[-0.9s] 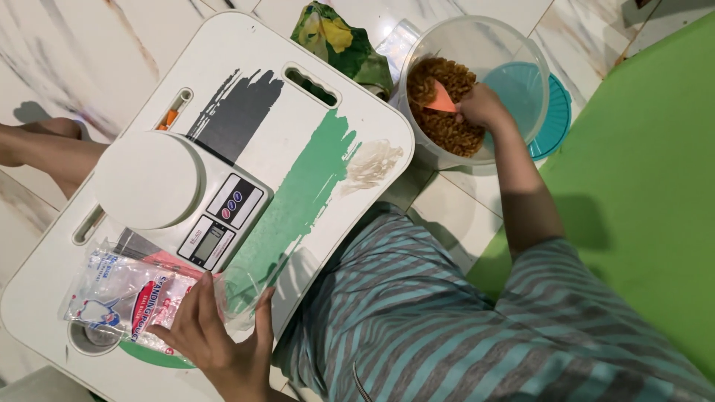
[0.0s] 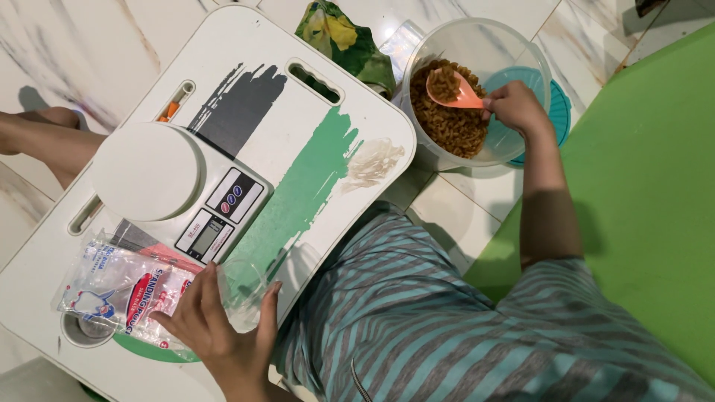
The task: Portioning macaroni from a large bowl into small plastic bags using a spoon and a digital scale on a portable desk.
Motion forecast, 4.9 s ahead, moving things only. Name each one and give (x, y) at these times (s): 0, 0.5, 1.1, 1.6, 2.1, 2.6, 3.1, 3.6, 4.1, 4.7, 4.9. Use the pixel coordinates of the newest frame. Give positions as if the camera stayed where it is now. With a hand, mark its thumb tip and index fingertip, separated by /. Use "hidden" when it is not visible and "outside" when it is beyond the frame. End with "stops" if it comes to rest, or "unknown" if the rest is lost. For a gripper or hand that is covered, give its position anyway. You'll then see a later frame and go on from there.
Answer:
orange plastic spoon: (456, 92) (350, 138) (165, 278) (200, 251) (242, 217) (279, 220) (281, 231) (288, 212) (208, 153) (183, 133) (286, 116)
small clear plastic pouch: (242, 290) (257, 266) (252, 245) (254, 250) (161, 204) (143, 183) (146, 182) (146, 182) (165, 156) stops
left hand: (274, 286)/(213, 267) (283, 260)/(218, 239) (277, 251)/(205, 232) (274, 251)/(206, 230) (204, 193)/(133, 158) (165, 192)/(100, 183) (165, 284)/(114, 288) (175, 246)/(97, 243) (217, 152)/(135, 119) (219, 157)/(141, 114) (230, 166)/(147, 111)
right hand: (489, 105)/(488, 118) (417, 112)/(409, 105) (270, 204)/(273, 200) (304, 178)/(298, 176) (332, 160)/(326, 157) (353, 175)/(349, 169) (352, 185)/(346, 179) (359, 172)/(354, 167) (316, 101)/(311, 92) (312, 83)/(300, 67) (379, 90)/(374, 75)

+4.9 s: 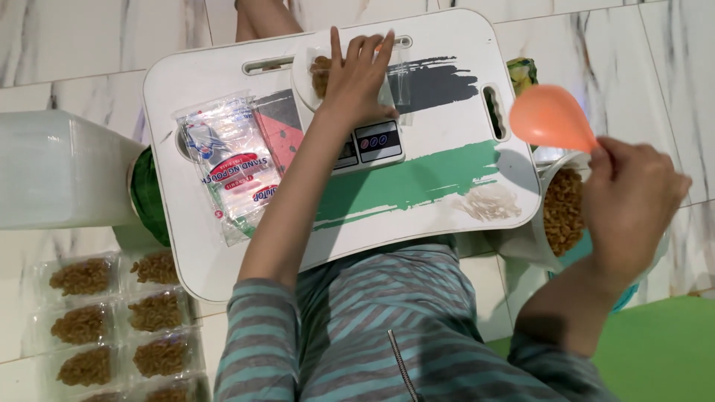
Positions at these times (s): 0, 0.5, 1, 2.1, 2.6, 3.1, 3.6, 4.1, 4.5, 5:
orange plastic spoon: (553, 119) (582, 221) (583, 227) stops
small clear plastic pouch: (355, 73) (358, 79) (358, 79) (355, 80) (355, 81) (355, 79) (420, 111) (389, 209) (376, 188) (381, 188)
left hand: (394, 116)/(387, 32) (279, 148)/(244, 122) (279, 160)/(246, 134) (279, 160)/(246, 134) (279, 160)/(246, 134) (279, 161)/(245, 134) (299, 164)/(261, 131) (396, 232)/(382, 203) (381, 210)/(371, 209) (374, 202)/(370, 210)
right hand: (602, 154)/(605, 141) (606, 244)/(606, 240) (522, 142)/(526, 134) (408, 77)/(416, 112) (405, 77)/(415, 109) (407, 83)/(409, 108) (446, 97)/(450, 94) (419, 166)/(423, 127) (376, 205)/(387, 197) (392, 207)/(396, 206)

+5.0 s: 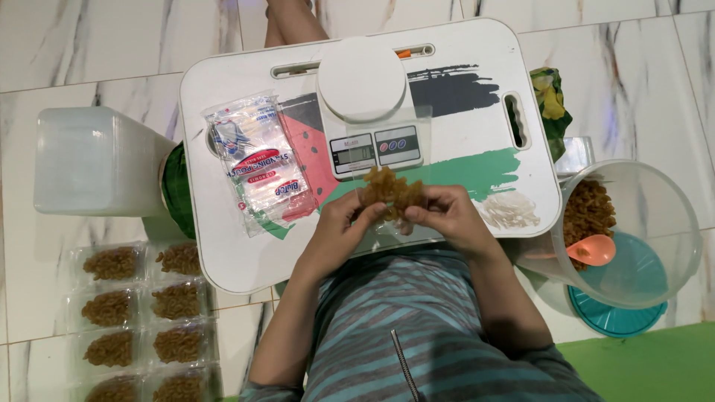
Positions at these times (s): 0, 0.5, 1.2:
left hand: (383, 208)/(379, 216) (389, 195)/(383, 192) (392, 195)/(385, 193)

